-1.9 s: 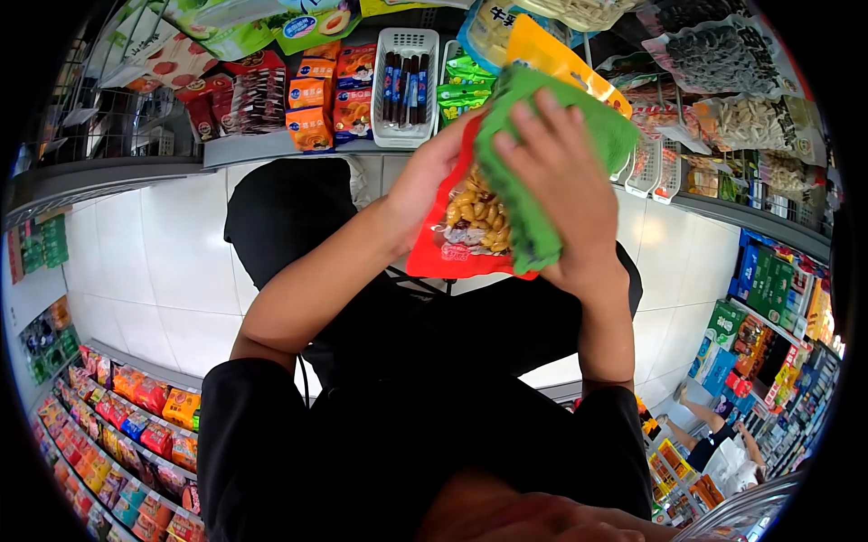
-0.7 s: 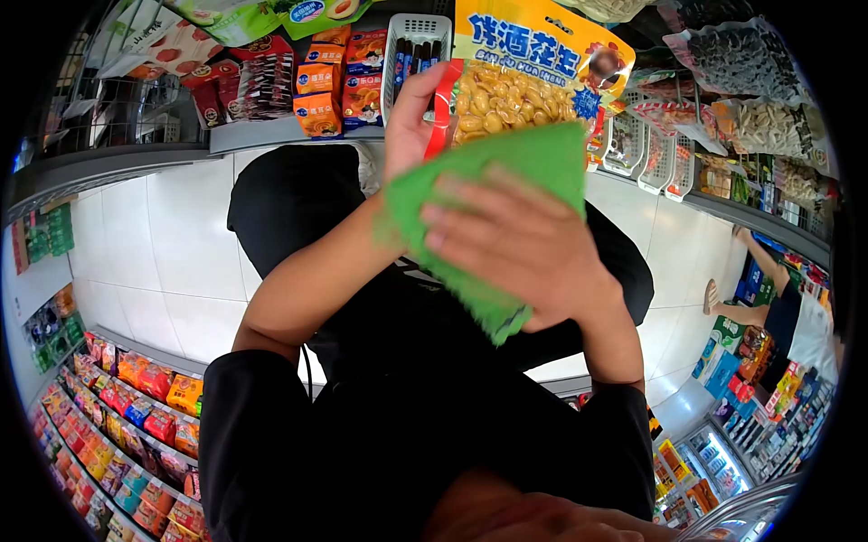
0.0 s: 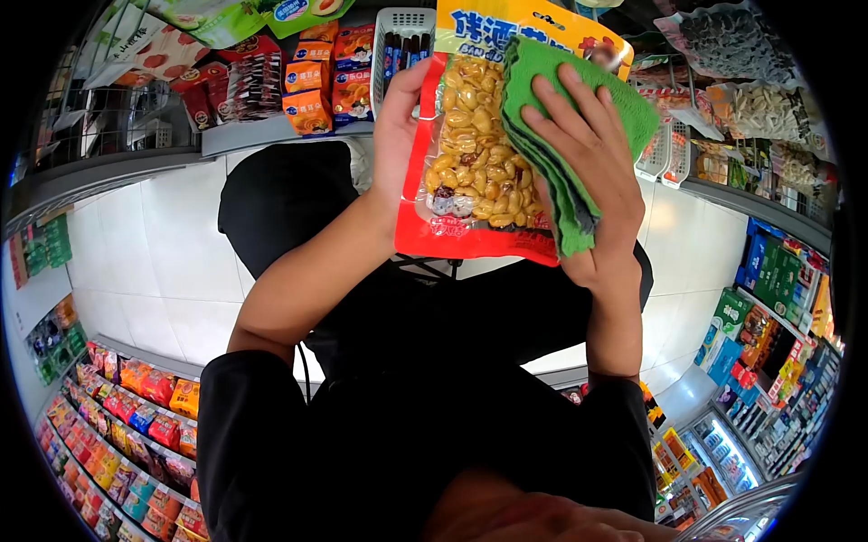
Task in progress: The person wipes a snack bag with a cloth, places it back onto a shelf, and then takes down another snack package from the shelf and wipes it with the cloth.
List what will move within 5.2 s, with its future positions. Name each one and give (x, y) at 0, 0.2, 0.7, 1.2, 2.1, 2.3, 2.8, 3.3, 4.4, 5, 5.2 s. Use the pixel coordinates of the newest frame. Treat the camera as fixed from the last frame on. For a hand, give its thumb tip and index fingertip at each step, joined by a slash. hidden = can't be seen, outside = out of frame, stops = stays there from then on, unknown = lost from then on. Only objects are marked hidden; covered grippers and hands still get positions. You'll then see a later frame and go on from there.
yellow and red peanut bag: (502, 135) (503, 138) (499, 133) (499, 114) (578, 138) (586, 146) (577, 145) (556, 131) (531, 158) (533, 161) (530, 166)
green cleaning cloth: (572, 129) (599, 124) (579, 201) (529, 209) (619, 218) (677, 187) (659, 201) (698, 160) (541, 148) (544, 145) (545, 154)
left hand: (420, 60)/(504, 61) (412, 57)/(513, 56) (402, 65)/(500, 55) (414, 65)/(515, 63) (551, 188)/(569, 97) (522, 137)/(510, 52) (532, 131)/(534, 108) (513, 116)/(526, 86) (485, 107)/(553, 122) (453, 124)/(528, 137) (458, 118)/(527, 137)
right hand: (537, 193)/(525, 116) (578, 168)/(569, 112) (577, 228)/(577, 189) (525, 263)/(516, 201) (573, 178)/(570, 141) (658, 146)/(625, 116) (681, 148)/(633, 113) (748, 209)/(733, 153) (507, 225)/(506, 129) (504, 232)/(508, 126) (502, 237)/(505, 139)

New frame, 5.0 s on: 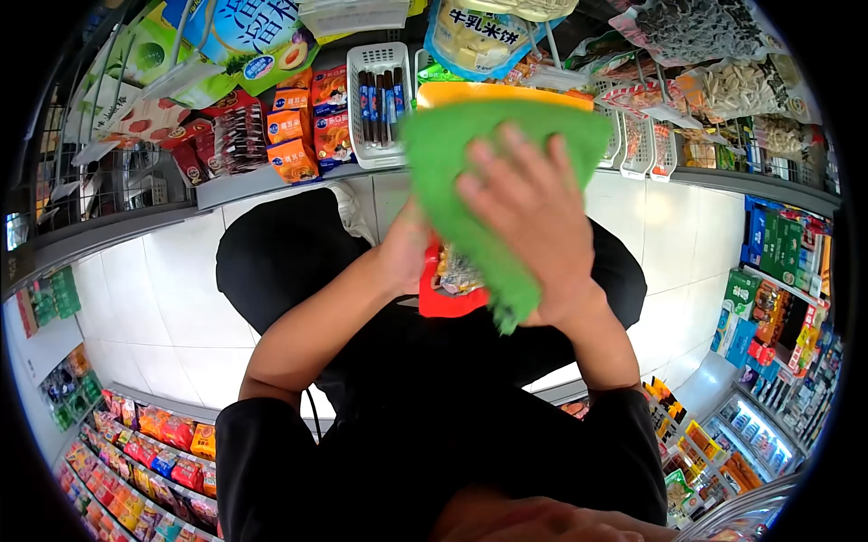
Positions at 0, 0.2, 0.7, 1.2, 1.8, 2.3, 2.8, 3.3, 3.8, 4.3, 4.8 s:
yellow and red peanut bag: (499, 196) (499, 200) (481, 197) (484, 194) (483, 193) (462, 174) (462, 179) (473, 186) (460, 177) (464, 188) (438, 167)
green cleaning cloth: (499, 187) (500, 196) (587, 151) (536, 180) (479, 219) (447, 290) (469, 227) (474, 204) (474, 221) (520, 187) (467, 257)
left hand: (417, 173)/(493, 172) (422, 165)/(494, 171) (382, 155)/(483, 141) (391, 144)/(486, 139) (400, 142)/(487, 147) (345, 110)/(438, 85) (352, 117)/(445, 97) (351, 118)/(475, 111) (334, 122)/(458, 103) (335, 120)/(450, 94) (322, 112)/(413, 83)
right hand: (472, 277)/(459, 176) (470, 282)/(457, 190) (568, 182)/(583, 110) (500, 247)/(512, 160) (480, 301)/(448, 226) (468, 356)/(431, 309) (471, 300)/(447, 228) (464, 276)/(447, 199) (465, 291)/(447, 215) (485, 256)/(492, 178) (485, 353)/(450, 254)

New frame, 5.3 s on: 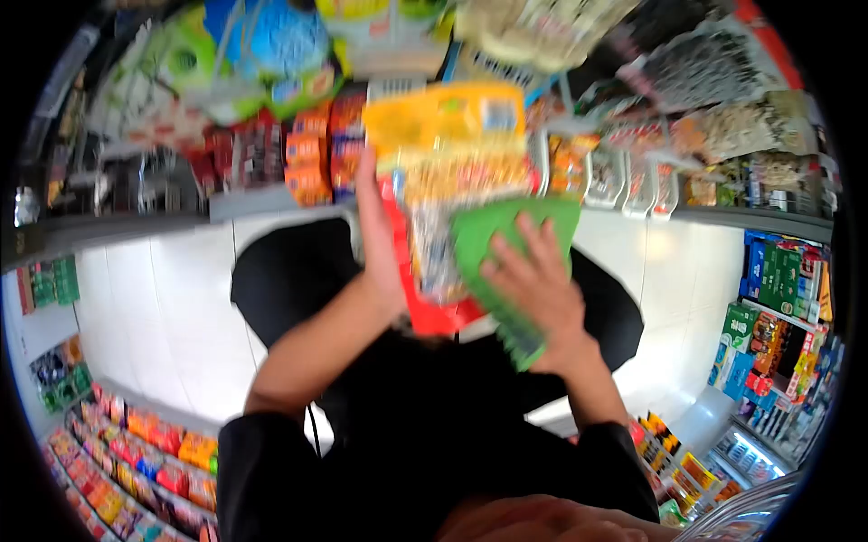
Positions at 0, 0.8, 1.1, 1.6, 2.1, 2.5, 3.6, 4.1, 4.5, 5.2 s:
yellow and red peanut bag: (458, 201) (531, 272) (543, 282) (516, 313) (661, 228) (548, 173) (508, 144) (527, 166) (525, 170) (521, 171)
green cleaning cloth: (513, 264) (561, 327) (584, 330) (607, 321) (781, 260) (694, 174) (544, 134) (584, 141) (557, 150) (547, 153)
left hand: (351, 157)/(446, 132) (536, 314)/(556, 223) (542, 302)/(557, 231) (508, 314)/(482, 209) (580, 165)/(615, 120) (488, 117)/(545, 126) (469, 97)/(523, 105) (522, 128)/(544, 125) (551, 172)/(536, 136) (541, 147)/(532, 132)
right hand: (496, 321)/(486, 264) (557, 338)/(548, 272) (580, 320)/(583, 278) (603, 303)/(594, 272) (791, 238)/(775, 182) (730, 168)/(695, 124) (552, 214)/(549, 163) (612, 150)/(601, 135) (577, 169)/(570, 149) (576, 170)/(566, 135)

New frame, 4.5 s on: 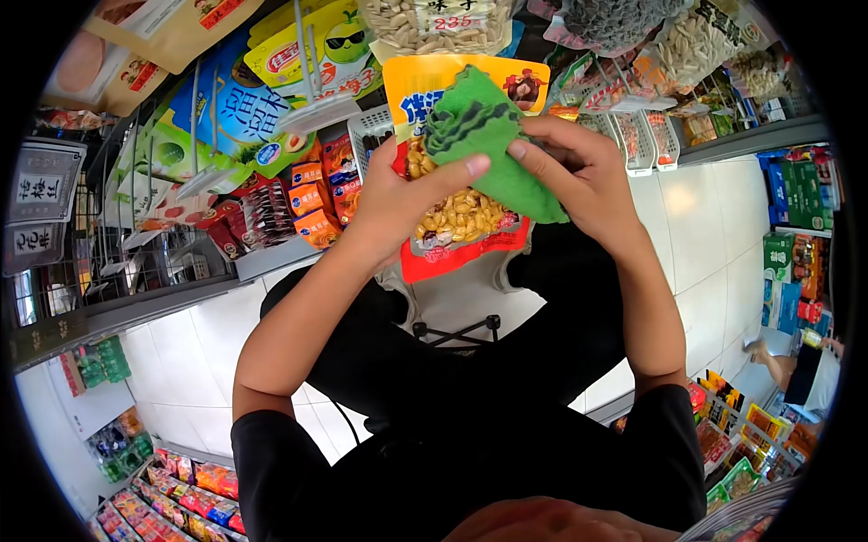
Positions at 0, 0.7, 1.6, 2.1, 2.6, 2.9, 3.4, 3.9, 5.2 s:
yellow and red peanut bag: (464, 169) (465, 171) (472, 180) (470, 178) (477, 176) (477, 169) (473, 182) (467, 176) (478, 190)
green cleaning cloth: (491, 140) (482, 146) (485, 145) (487, 157) (500, 156) (521, 135) (525, 133) (523, 135) (540, 140)
left hand: (483, 164)/(471, 133) (470, 143)/(469, 130) (469, 135)/(473, 135) (476, 149)/(483, 142) (488, 160)/(489, 145) (474, 147)/(483, 138) (456, 137)/(479, 137) (456, 139)/(480, 133) (462, 134)/(480, 141)
right hand: (516, 151)/(507, 133) (510, 152)/(496, 122) (485, 168)/(514, 106) (489, 165)/(509, 123) (496, 159)/(511, 115) (531, 139)/(539, 104) (525, 148)/(549, 101) (530, 158)/(508, 117) (537, 122)/(537, 83)

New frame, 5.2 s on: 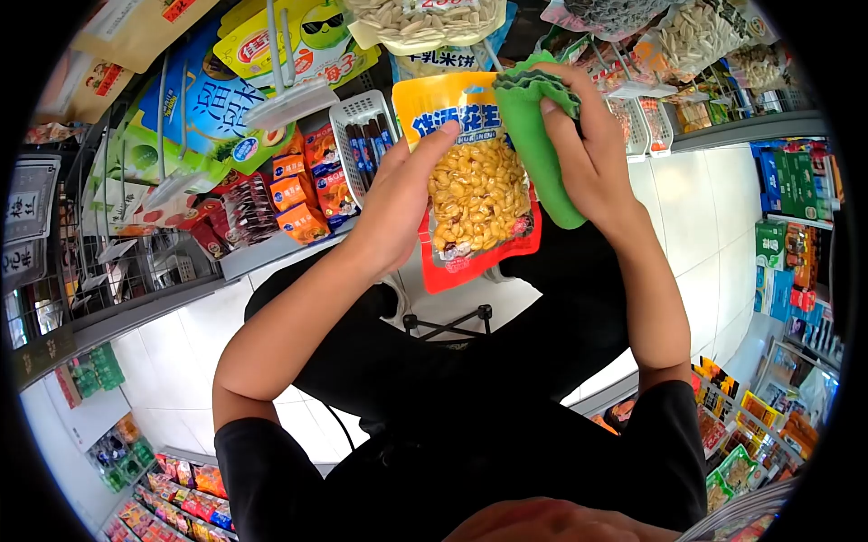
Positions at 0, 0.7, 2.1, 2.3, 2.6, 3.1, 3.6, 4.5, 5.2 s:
yellow and red peanut bag: (471, 183) (484, 186) (503, 206) (506, 202) (504, 204) (492, 195) (483, 203) (474, 183) (474, 175)
green cleaning cloth: (540, 129) (538, 130) (501, 148) (523, 124) (493, 151) (505, 141) (511, 138) (549, 120) (567, 108)
left hand: (453, 122)/(472, 129) (462, 141)/(475, 137) (480, 170)/(488, 145) (491, 176)/(498, 150) (483, 177)/(495, 153) (465, 165)/(475, 147) (454, 174)/(470, 154) (442, 159)/(460, 140) (453, 164)/(473, 138)
right hand: (537, 108)/(537, 66) (520, 126)/(535, 93) (488, 151)/(494, 117) (502, 134)/(511, 100) (494, 155)/(485, 113) (509, 145)/(506, 105) (508, 142)/(507, 107) (528, 110)/(541, 86) (536, 106)/(552, 80)

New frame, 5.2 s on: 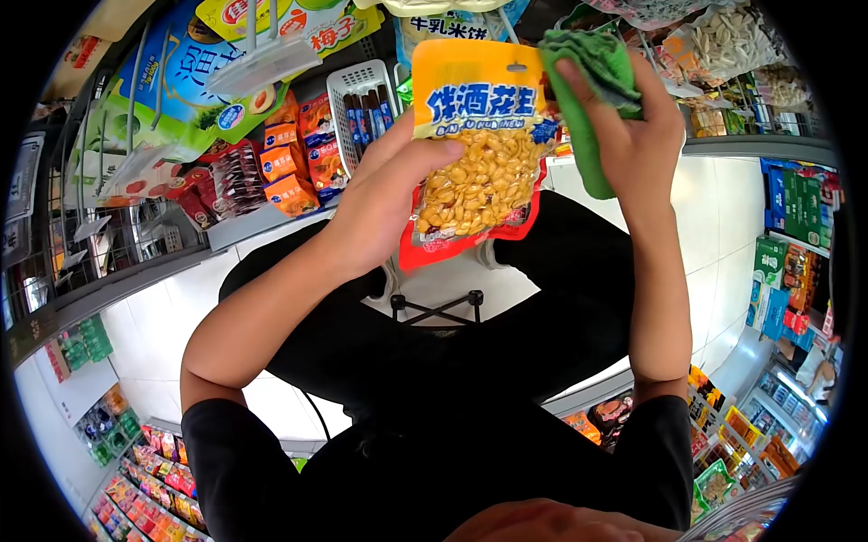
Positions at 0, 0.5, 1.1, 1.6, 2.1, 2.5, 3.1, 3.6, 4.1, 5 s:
yellow and red peanut bag: (477, 157) (475, 152) (466, 137) (466, 136) (470, 149) (471, 155) (486, 167) (484, 162) (480, 164) (479, 170)
green cleaning cloth: (591, 92) (594, 92) (609, 100) (604, 104) (609, 109) (598, 111) (515, 124) (492, 148) (468, 200) (506, 164)
left hand: (453, 142)/(479, 114) (445, 132)/(469, 105) (403, 117)/(433, 89) (404, 115)/(438, 85) (427, 136)/(459, 106) (405, 95)/(458, 92) (412, 84)/(495, 111) (416, 76)/(493, 94) (403, 79)/(488, 102) (410, 70)/(494, 87)
right hand: (556, 86)/(576, 59) (566, 79)/(587, 52) (575, 87)/(597, 60) (576, 84)/(598, 63) (580, 94)/(601, 70) (570, 94)/(587, 72) (516, 138)/(505, 91) (499, 151)/(474, 112) (473, 206)/(448, 168) (505, 179)/(490, 127)

